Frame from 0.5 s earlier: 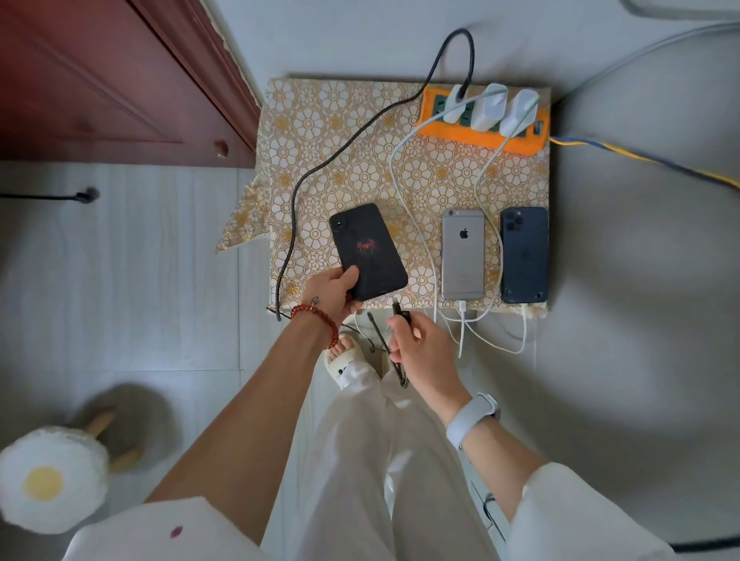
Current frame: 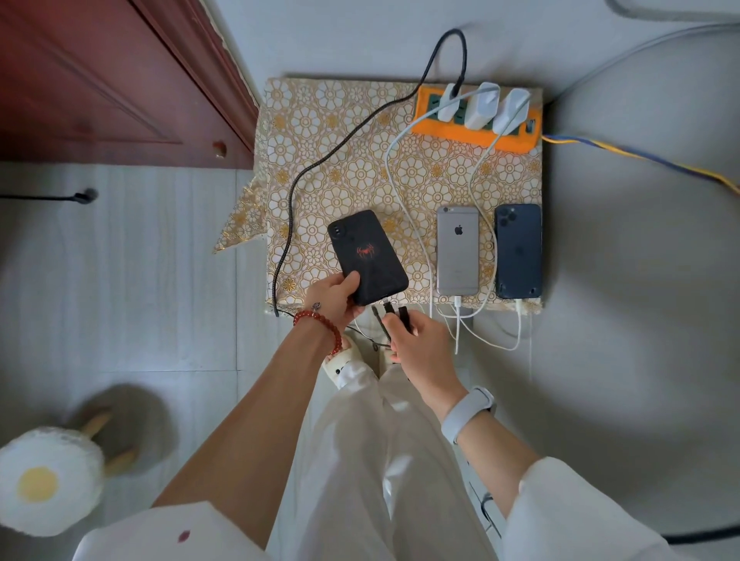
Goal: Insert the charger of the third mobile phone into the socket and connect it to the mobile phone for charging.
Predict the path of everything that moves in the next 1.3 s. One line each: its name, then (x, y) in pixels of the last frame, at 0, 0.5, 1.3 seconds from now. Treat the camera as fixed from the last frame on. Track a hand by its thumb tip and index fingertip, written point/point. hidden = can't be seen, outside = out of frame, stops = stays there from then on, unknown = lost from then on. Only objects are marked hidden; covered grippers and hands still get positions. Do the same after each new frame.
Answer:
black phone with red emblem: (368, 257) (376, 256) (383, 245)
left hand: (360, 275)/(366, 276) (367, 278)/(373, 273) (367, 259)/(351, 235)
right hand: (389, 314)/(394, 340) (392, 311)/(391, 335) (427, 308)/(420, 275)

